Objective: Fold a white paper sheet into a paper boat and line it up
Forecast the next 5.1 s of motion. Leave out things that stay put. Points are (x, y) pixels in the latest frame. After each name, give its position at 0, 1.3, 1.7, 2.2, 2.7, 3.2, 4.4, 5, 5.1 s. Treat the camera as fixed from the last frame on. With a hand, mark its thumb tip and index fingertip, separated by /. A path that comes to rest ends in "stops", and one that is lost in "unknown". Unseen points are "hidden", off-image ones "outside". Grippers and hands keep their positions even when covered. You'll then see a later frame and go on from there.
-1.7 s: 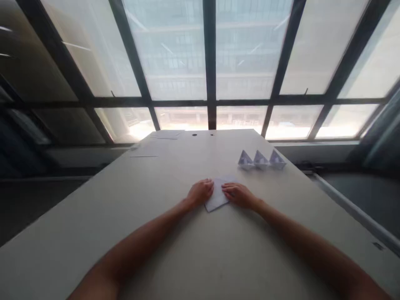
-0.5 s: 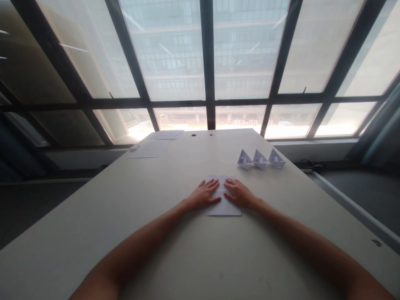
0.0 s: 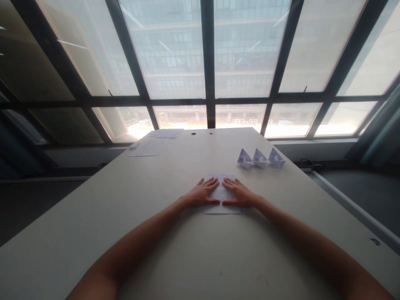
white paper sheet: (221, 193) (221, 191) (221, 190) (221, 192) (220, 191) (219, 190) (220, 189) (221, 185) (222, 185)
left hand: (219, 203)/(221, 182) (215, 183)/(216, 185) (213, 182)/(213, 175) (222, 197)/(225, 183) (218, 193)/(214, 179) (208, 184)/(210, 177) (219, 192)/(219, 191) (210, 180)/(211, 171) (214, 184)/(216, 179)
right hand: (222, 205)/(221, 182) (229, 182)/(229, 183) (231, 182)/(229, 174) (223, 193)/(218, 182) (224, 192)/(226, 180) (229, 188)/(227, 177) (228, 199)/(217, 189) (233, 179)/(232, 184) (234, 179)/(231, 179)

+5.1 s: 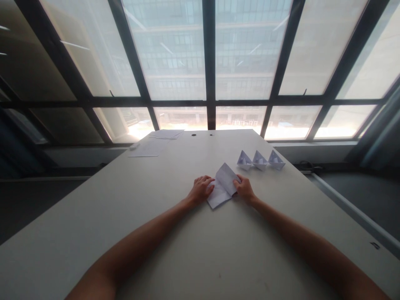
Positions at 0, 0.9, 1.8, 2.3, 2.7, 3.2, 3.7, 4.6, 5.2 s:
white paper sheet: (221, 187) (222, 199) (227, 197) (220, 197) (222, 196) (221, 197) (217, 199) (219, 196) (221, 196)
left hand: (213, 186)/(216, 181) (221, 200)/(227, 189) (219, 202)/(225, 191) (218, 196)/(219, 181) (218, 196)/(222, 184) (219, 197)/(222, 184) (214, 191)/(219, 184) (216, 194)/(220, 183) (216, 193)/(220, 184)
right hand: (234, 180)/(230, 181) (223, 196)/(220, 183) (233, 185)/(232, 178) (223, 196)/(217, 187) (225, 193)/(220, 184) (224, 195)/(217, 194) (221, 202)/(212, 195) (223, 195)/(219, 183) (228, 190)/(221, 185)

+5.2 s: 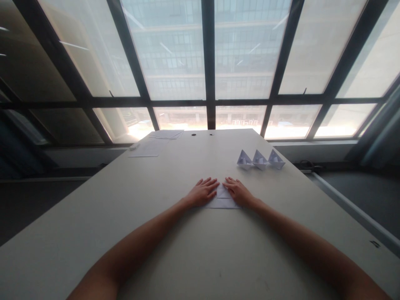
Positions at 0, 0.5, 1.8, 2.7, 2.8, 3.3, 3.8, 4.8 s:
left hand: (217, 193)/(220, 183) (209, 185)/(208, 177) (219, 193)/(224, 192) (217, 195)/(224, 187) (217, 195)/(224, 186) (218, 195)/(214, 180) (217, 194)/(224, 184) (218, 198)/(226, 186)
right hand: (228, 189)/(221, 185) (224, 195)/(216, 192) (225, 194)/(217, 189) (225, 189)/(226, 179) (225, 190)/(225, 179) (222, 195)/(219, 183) (223, 194)/(220, 182) unknown

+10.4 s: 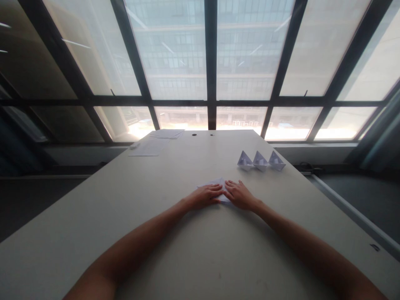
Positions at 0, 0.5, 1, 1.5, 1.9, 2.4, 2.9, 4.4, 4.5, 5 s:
white paper sheet: (223, 193) (223, 193) (221, 191) (222, 191) (221, 191) (219, 192) (219, 188) stops
left hand: (221, 203)/(227, 193) (221, 201)/(227, 193) (216, 190)/(222, 186) (213, 190)/(222, 184) (217, 193)/(224, 187) unknown
right hand: (223, 193)/(222, 186) (220, 203)/(219, 189) (227, 189)/(227, 194) (231, 186)/(228, 185) (227, 191)/(220, 185) (218, 201)/(218, 184) (218, 201)/(217, 185) (225, 194)/(225, 183) (225, 194)/(225, 182) (229, 188)/(225, 186)

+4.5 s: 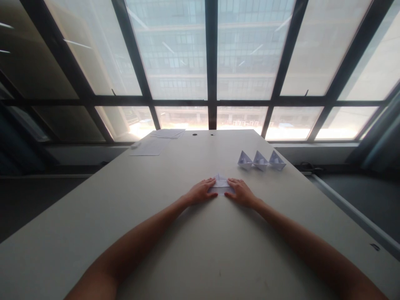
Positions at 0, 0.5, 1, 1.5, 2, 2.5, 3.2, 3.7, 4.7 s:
left hand: (217, 194)/(217, 181) (215, 189)/(217, 186) (208, 186)/(219, 182) (222, 199)/(223, 184) (221, 200)/(224, 183) (217, 191)/(214, 180) (212, 188)/(217, 179) (213, 189)/(220, 177) (208, 175)/(209, 177)
right hand: (225, 193)/(225, 182) (229, 188)/(226, 186) (235, 187)/(225, 181) (221, 198)/(217, 184) (222, 195)/(221, 183) (227, 189)/(228, 181) (231, 189)/(231, 182) (231, 188)/(232, 188) (232, 182)/(232, 185)

